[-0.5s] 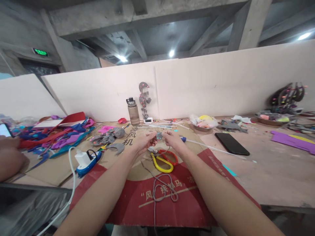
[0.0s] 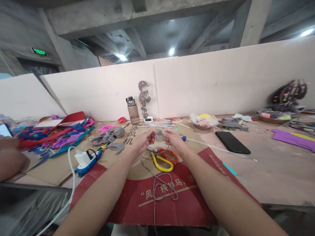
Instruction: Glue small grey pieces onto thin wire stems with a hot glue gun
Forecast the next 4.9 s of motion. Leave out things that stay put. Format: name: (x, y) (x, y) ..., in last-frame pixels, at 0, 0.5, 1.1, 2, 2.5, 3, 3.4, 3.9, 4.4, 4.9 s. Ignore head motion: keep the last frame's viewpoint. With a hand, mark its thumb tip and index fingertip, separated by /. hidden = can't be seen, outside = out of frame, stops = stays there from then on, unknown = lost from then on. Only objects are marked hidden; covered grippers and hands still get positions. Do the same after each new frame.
left hand: (153, 128)/(155, 134) (155, 129)/(156, 136) (158, 137)/(157, 139) stops
right hand: (160, 131)/(165, 134) (158, 134)/(163, 138) (159, 137)/(161, 140) stops

